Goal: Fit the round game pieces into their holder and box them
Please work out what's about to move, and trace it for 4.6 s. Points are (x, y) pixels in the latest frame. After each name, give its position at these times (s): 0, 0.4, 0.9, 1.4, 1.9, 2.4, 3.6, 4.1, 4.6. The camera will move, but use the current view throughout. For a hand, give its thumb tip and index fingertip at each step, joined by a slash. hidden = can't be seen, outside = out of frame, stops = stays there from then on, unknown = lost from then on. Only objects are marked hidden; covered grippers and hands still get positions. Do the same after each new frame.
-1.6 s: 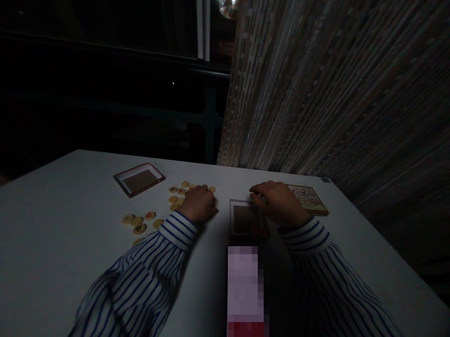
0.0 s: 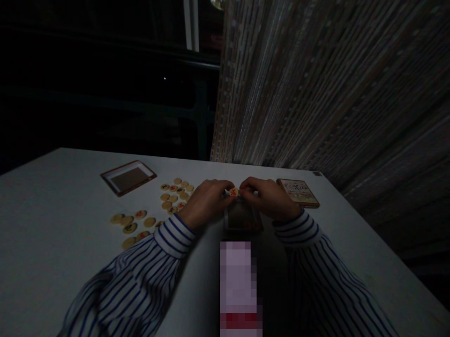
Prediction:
left hand: (235, 196)/(234, 190) (240, 197)/(238, 193) (239, 194)/(237, 191) (238, 194)/(236, 191) (237, 194)/(237, 190) (237, 198)/(235, 192) (226, 212)/(227, 208) stops
right hand: (242, 192)/(240, 192) (243, 193)/(240, 192) (243, 194)/(237, 195) (244, 193)/(237, 193) (239, 198)/(235, 195) (234, 205)/(234, 198) (237, 223)/(241, 221) (237, 225)/(239, 222) (238, 225)/(238, 224)

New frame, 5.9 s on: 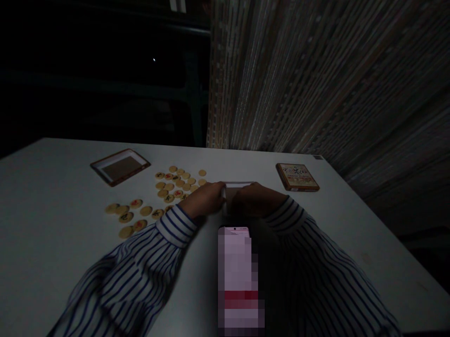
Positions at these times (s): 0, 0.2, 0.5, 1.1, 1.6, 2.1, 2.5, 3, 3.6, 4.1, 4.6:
left hand: (223, 199)/(226, 189) (223, 199)/(226, 189) (223, 199)/(226, 189) (224, 199)/(226, 188) (224, 199)/(227, 188) (224, 199)/(227, 188) (203, 175)/(203, 167) (183, 166)/(183, 168) (170, 160)/(171, 165) (167, 182)/(170, 183) (176, 195)/(178, 193)
right hand: (238, 208)/(234, 208) (240, 209)/(237, 209) (243, 210)/(241, 208) (243, 210)/(243, 208) (254, 204)/(250, 205) (253, 205)/(251, 207) (252, 194)/(251, 197) (246, 182)/(247, 186) (227, 160)/(225, 162) (214, 173)/(212, 171) (214, 174)/(212, 172)

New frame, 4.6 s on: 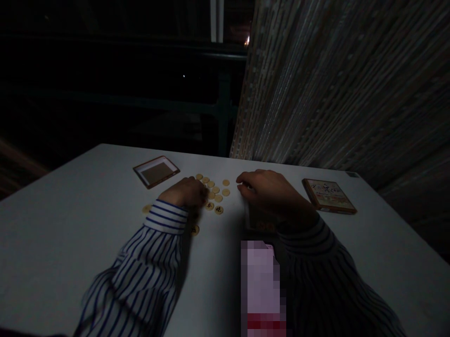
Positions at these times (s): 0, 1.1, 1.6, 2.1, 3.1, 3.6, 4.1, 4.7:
round wooden piece with red character: hidden hidden (220, 177) (240, 177) (259, 203) (253, 209) stops
left hand: (201, 202)/(203, 201) (202, 198)/(202, 200) (222, 180)/(221, 176) (243, 181)/(242, 176) (259, 202)/(259, 200) (255, 210)/(253, 206) (252, 208)/(251, 204) (248, 207)/(248, 205)
right hand: (242, 186)/(239, 183) (244, 186)/(239, 182) (250, 183)/(246, 177) (248, 177)/(244, 177) (265, 198)/(261, 200) (259, 203)/(254, 205) (254, 206)/(250, 205) (254, 212)/(249, 206)

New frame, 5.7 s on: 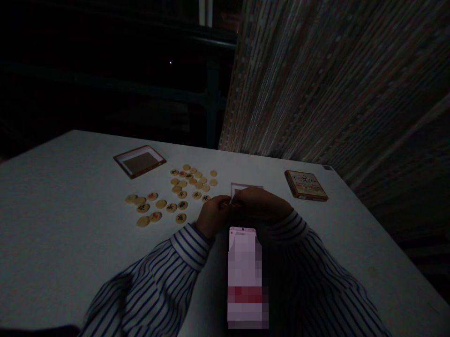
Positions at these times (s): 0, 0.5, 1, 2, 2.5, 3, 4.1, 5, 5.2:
right hand: (238, 207)/(237, 207) (239, 207)/(241, 207) (240, 207)/(240, 207) (241, 208)/(241, 209) (240, 210)/(244, 209) (240, 209)/(242, 209) (251, 208)/(251, 209) (259, 209)/(256, 207) (261, 209)/(256, 208)

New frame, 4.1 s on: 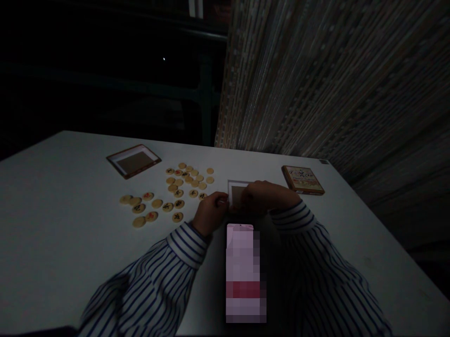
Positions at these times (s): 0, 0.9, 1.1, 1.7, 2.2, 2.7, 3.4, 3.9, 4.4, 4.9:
left hand: (226, 202)/(229, 197) (226, 203)/(229, 198) (227, 202)/(229, 198) (226, 202)/(230, 198) (228, 204)/(230, 198) (228, 205)/(229, 198) (227, 201)/(229, 196) (202, 177)/(201, 173) (184, 179)/(185, 174) (181, 180)/(184, 174)
right hand: (248, 205)/(248, 205) (256, 205)/(253, 204) (258, 205)/(253, 204) (252, 205)/(251, 208) (257, 192)/(257, 194) (261, 193)/(261, 196) (257, 186)/(259, 188) (247, 173)/(248, 176) (237, 170)/(235, 168) (202, 173)/(200, 171)

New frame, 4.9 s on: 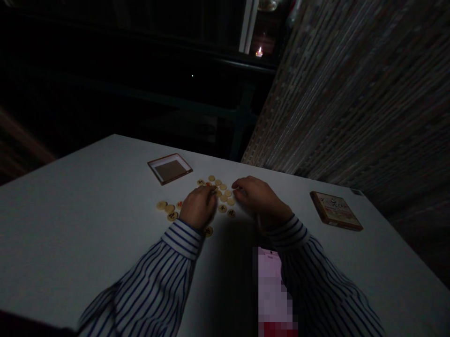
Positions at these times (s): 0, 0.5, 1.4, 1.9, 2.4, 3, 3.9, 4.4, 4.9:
round wooden piece with black character: hidden hidden hidden (231, 200) (227, 192) (228, 192) (227, 190) (230, 194) (234, 200)
left hand: (214, 194)/(216, 188) (215, 195)/(217, 191) (217, 197)/(220, 193) (218, 197)/(221, 193) (227, 200)/(227, 191) (229, 198)/(228, 189) (227, 191)/(225, 188) (226, 193)/(225, 191) (220, 190)/(220, 188)
right hand: (236, 190)/(232, 188) (234, 204)/(232, 203) (232, 204)/(232, 202) (232, 201)/(230, 198) (232, 194)/(229, 192) (232, 192)/(229, 191) (232, 192)/(225, 187) (230, 199)/(228, 192) (235, 203)/(235, 200)

